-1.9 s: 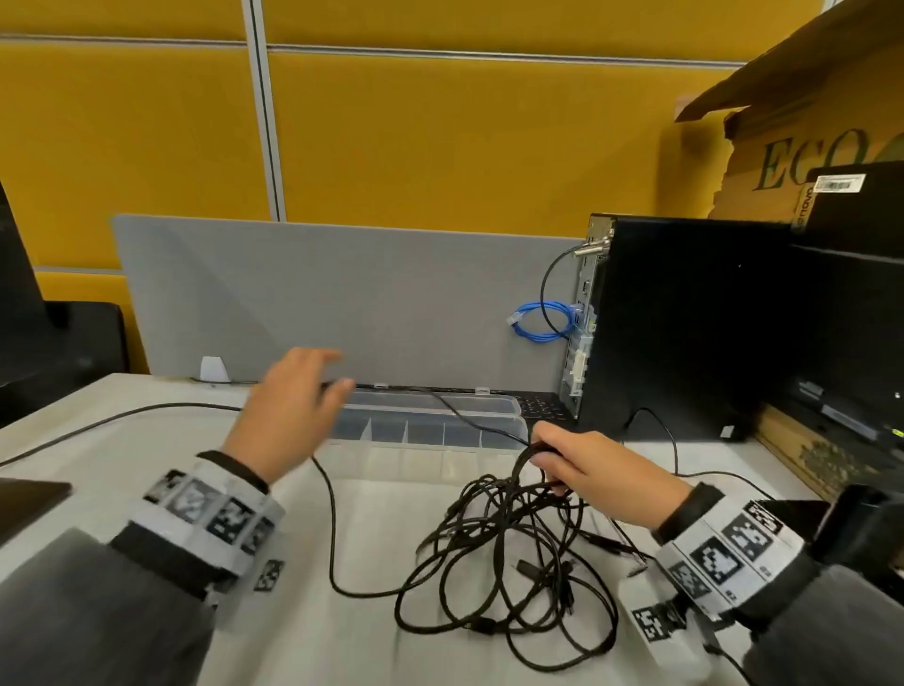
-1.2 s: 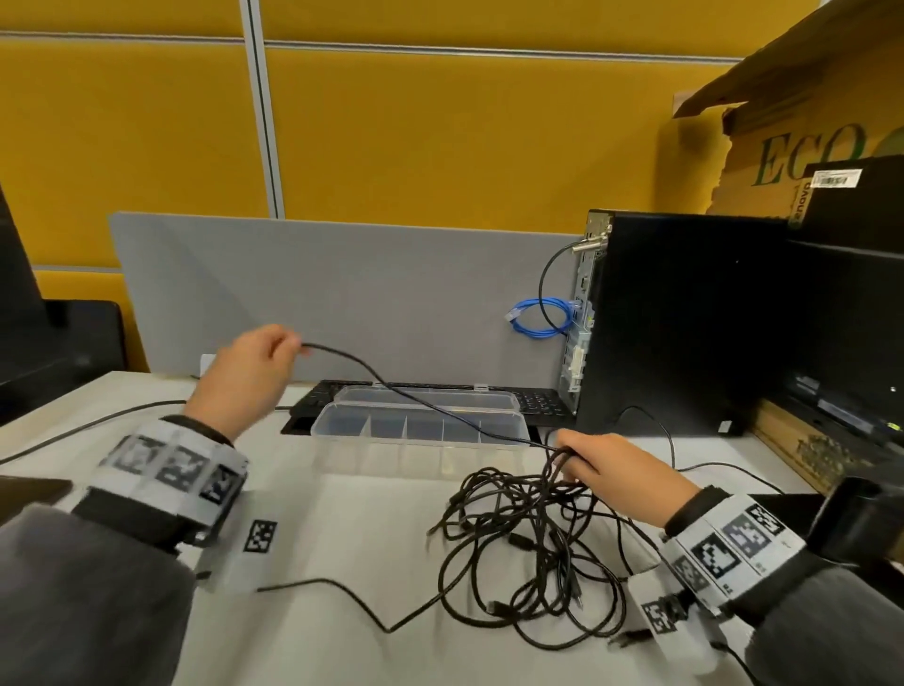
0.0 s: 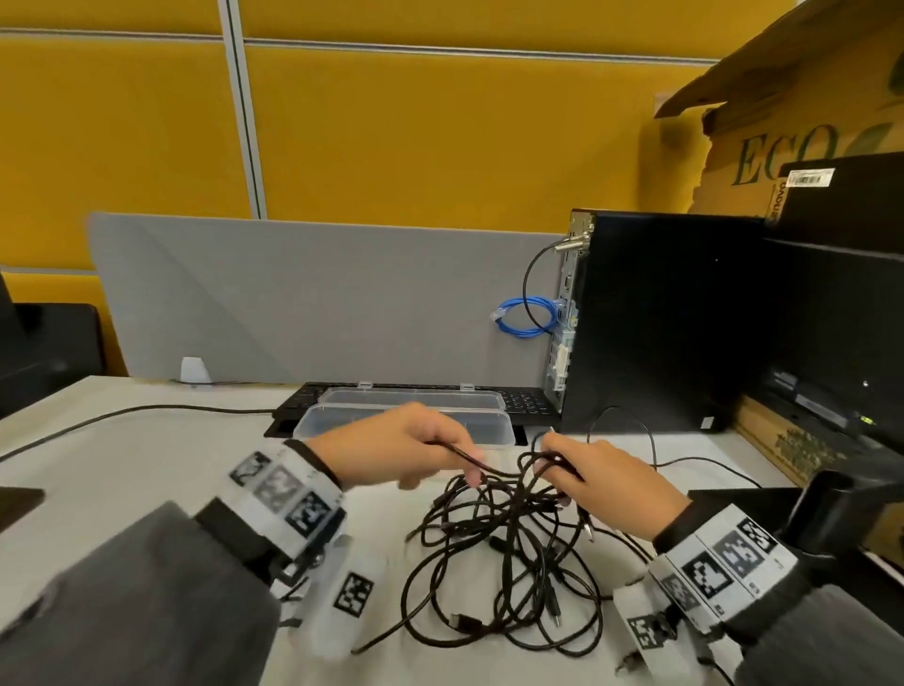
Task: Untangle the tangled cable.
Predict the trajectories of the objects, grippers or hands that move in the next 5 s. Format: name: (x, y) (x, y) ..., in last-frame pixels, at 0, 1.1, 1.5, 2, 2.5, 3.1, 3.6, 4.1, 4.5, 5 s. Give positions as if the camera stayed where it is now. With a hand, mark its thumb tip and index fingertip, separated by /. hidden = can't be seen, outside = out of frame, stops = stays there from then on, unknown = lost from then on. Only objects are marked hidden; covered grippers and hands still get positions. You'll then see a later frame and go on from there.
tangled bundle of black cables: (506, 552) (519, 547) (501, 514) (464, 520) (453, 520) (476, 529) (479, 531) (459, 531) (462, 536) (499, 546)
thin black USB cable: (473, 464) (238, 523) (238, 523) (238, 523) (238, 523) (234, 516) (237, 516) (219, 510) (299, 453) (237, 487)
left hand: (491, 463)/(484, 486) (472, 536)/(437, 553) (412, 457)/(417, 465) (389, 417)/(412, 426) (434, 446)/(447, 440) (457, 492)/(458, 494) (443, 473)/(449, 461) (420, 463)/(423, 453) (381, 371)/(384, 372) (132, 283)/(120, 269)
right hand: (533, 462)/(533, 462) (569, 476)/(565, 473) (574, 456)/(590, 454) (514, 451)/(495, 413) (460, 433)/(452, 460) (526, 359)/(513, 404) (520, 367)/(502, 399) (455, 434)/(441, 396) (458, 444)/(463, 469) (502, 443)/(512, 463)

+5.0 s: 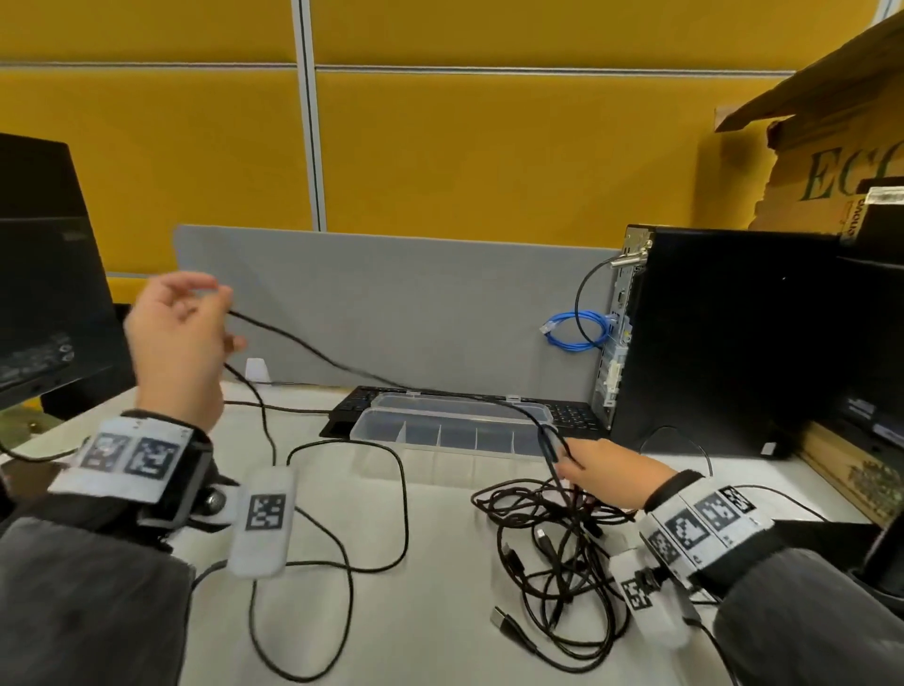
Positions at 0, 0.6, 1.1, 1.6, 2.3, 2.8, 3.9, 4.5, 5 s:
tangled bundle of black cables: (554, 559) (549, 564) (528, 554) (528, 554) (518, 543) (443, 475) (474, 503) stops
thin black USB cable: (311, 481) (324, 542) (372, 465) (560, 340) (692, 490) (659, 469) stops
left hand: (229, 292)/(222, 279) (317, 564)/(313, 523) (378, 404)/(371, 405) (475, 341)/(455, 268) (471, 498)/(466, 493) (405, 448)/(407, 438) (443, 451)/(447, 451) (441, 437)/(443, 449) (441, 448)/(445, 444)
right hand: (554, 456)/(564, 477) (538, 486)/(515, 475) (393, 459)/(410, 365) (555, 305)/(553, 309) (669, 463)/(701, 441) (556, 586)/(556, 566) (570, 417)/(572, 478) (538, 474)/(533, 465) (562, 420)/(539, 445)

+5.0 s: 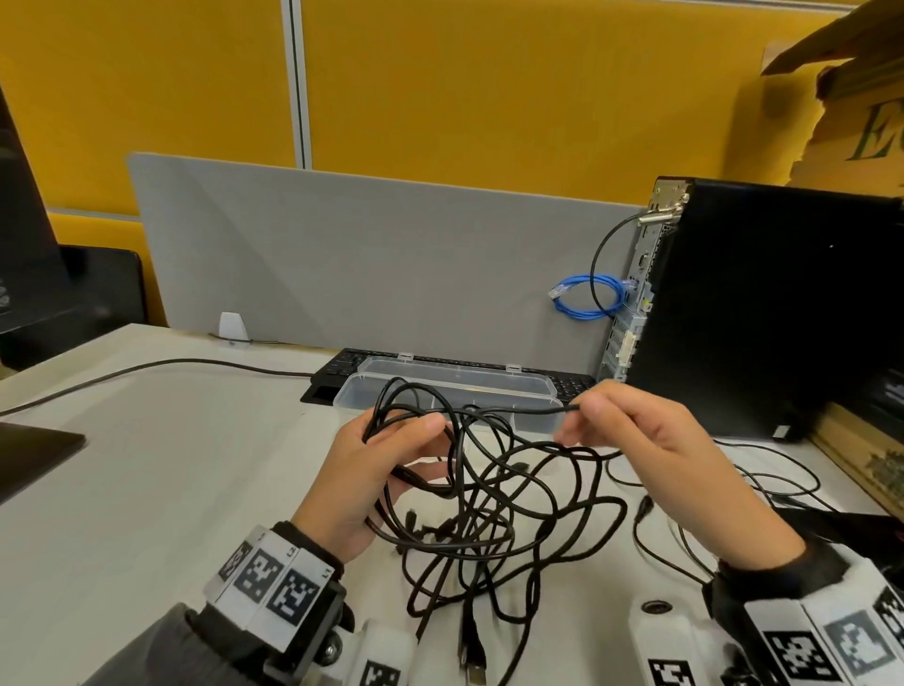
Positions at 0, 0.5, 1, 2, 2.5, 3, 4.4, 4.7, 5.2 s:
tangled bundle of black cables: (483, 498) (476, 503) (480, 505) (486, 511) (515, 530) (528, 524) (489, 494) (487, 504) (481, 497)
left hand: (440, 427)/(444, 421) (461, 429)/(449, 432) (442, 420)/(439, 423) (465, 455)/(469, 419) (472, 454)/(477, 442) (475, 454)/(491, 465) (422, 427)/(441, 405) (467, 466)/(479, 441) (481, 474)/(441, 381)
right hand: (588, 400)/(557, 428) (534, 446)/(526, 429) (583, 390)/(567, 419) (536, 440)/(513, 398) (586, 395)/(576, 409) (665, 350)/(647, 354) (515, 482)/(539, 496) (517, 460)/(513, 482) (518, 442)/(494, 452)

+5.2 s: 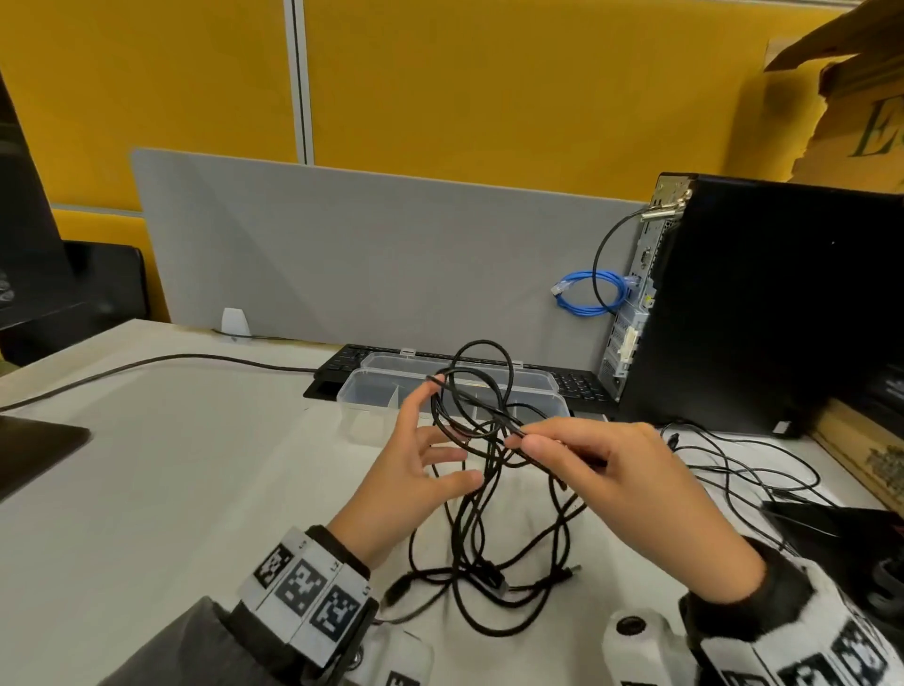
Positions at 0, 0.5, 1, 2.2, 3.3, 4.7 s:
tangled bundle of black cables: (487, 488) (476, 518) (492, 527) (502, 543) (498, 531) (478, 502)
left hand: (485, 467)/(445, 376) (447, 423)/(434, 390) (465, 458)/(495, 409) (472, 441)/(515, 443) (463, 451)/(468, 444) (440, 433)/(434, 422)
right hand: (523, 434)/(499, 444) (517, 447)/(543, 456) (540, 413)/(538, 381) (609, 383)/(578, 371) (485, 410)/(471, 408) (526, 509)/(542, 496)

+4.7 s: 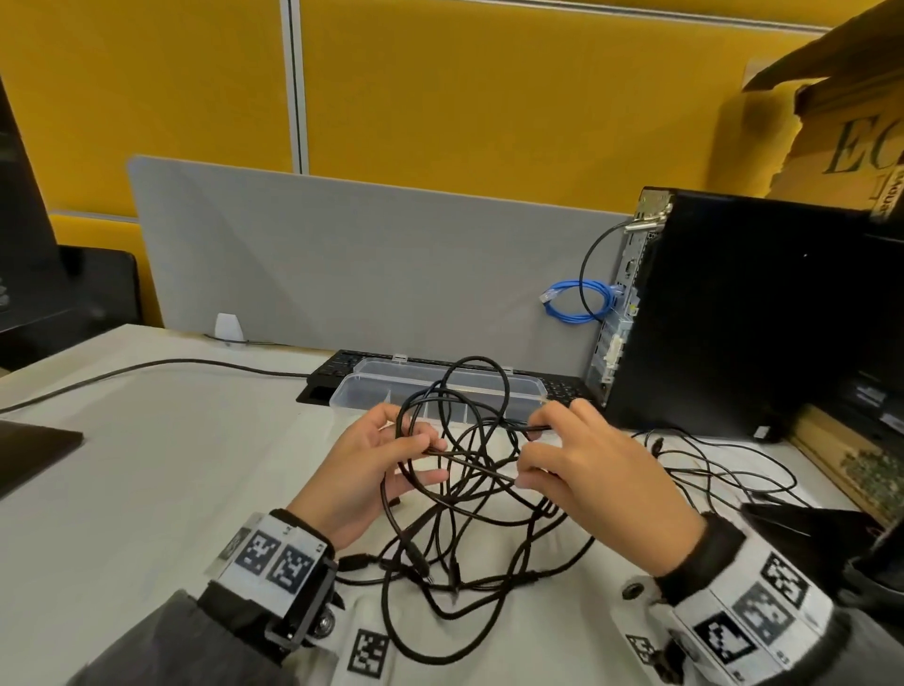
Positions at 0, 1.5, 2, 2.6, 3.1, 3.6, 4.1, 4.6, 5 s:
tangled bundle of black cables: (466, 502) (464, 518) (473, 502) (443, 486) (415, 462) (434, 477) (460, 481) (471, 502) (469, 504)
thin black cable: hidden (622, 457) (689, 440) (603, 513) (628, 517) (530, 499) (574, 298) (611, 503) (668, 301)
left hand: (430, 436)/(424, 425) (404, 415)/(418, 423) (410, 404)/(398, 424) (389, 418)/(367, 417) (337, 398)/(347, 400) (357, 410)/(361, 401) (475, 411)/(475, 395) (475, 413)/(480, 420) (466, 415)/(489, 405)
right hand: (512, 509)/(528, 497) (653, 398)/(676, 453) (751, 411)/(758, 429) (601, 464)/(607, 499) (641, 452)/(637, 480) (481, 377)/(476, 388) (633, 245)/(620, 269) (527, 406)/(506, 391) (715, 250)/(702, 282)

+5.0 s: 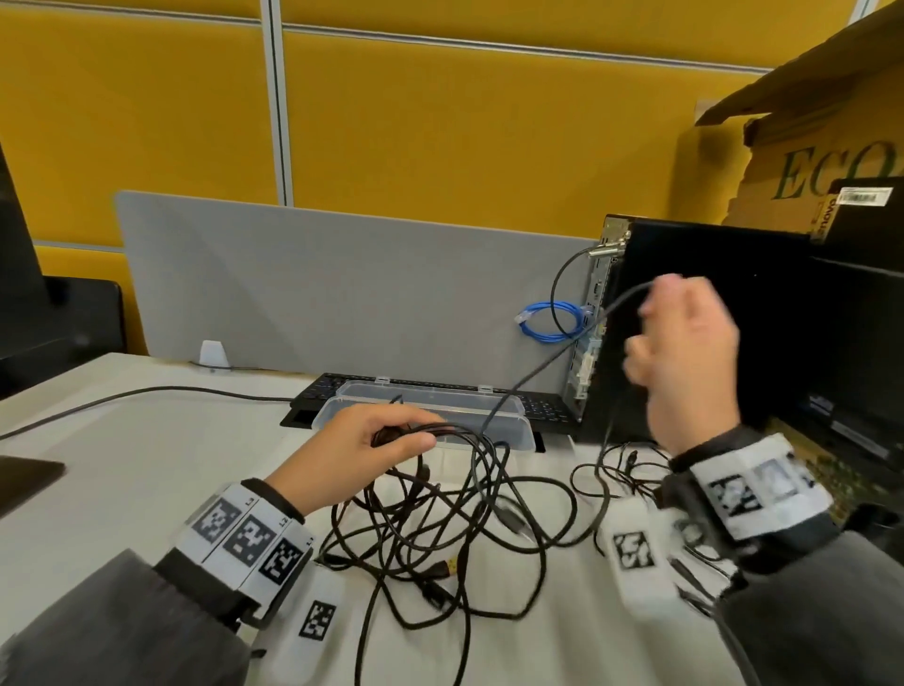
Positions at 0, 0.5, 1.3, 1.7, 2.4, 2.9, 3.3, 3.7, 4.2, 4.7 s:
tangled bundle of black cables: (441, 521) (439, 519) (415, 517) (413, 515) (417, 521) (423, 521) (461, 515) (489, 541) (467, 546) (468, 544)
thin black cable: (614, 325) (527, 325) (639, 510) (682, 493) stops
left hand: (438, 435)/(459, 425) (423, 430)/(443, 425) (386, 431)/(400, 417) (385, 454)/(387, 410) (388, 444)/(392, 439) (404, 421)/(410, 441) (388, 331)/(409, 359) (528, 416)/(516, 428) (491, 417)/(482, 366) (324, 287)/(342, 321)
right hand: (657, 277)/(645, 307) (504, 437)/(476, 376) (622, 418)/(643, 440) (497, 501)/(524, 482) (495, 477)/(476, 473) (501, 434)/(495, 414) (506, 446)/(524, 472) (510, 429)/(505, 431) (517, 442)/(521, 439) (533, 454)/(553, 483)

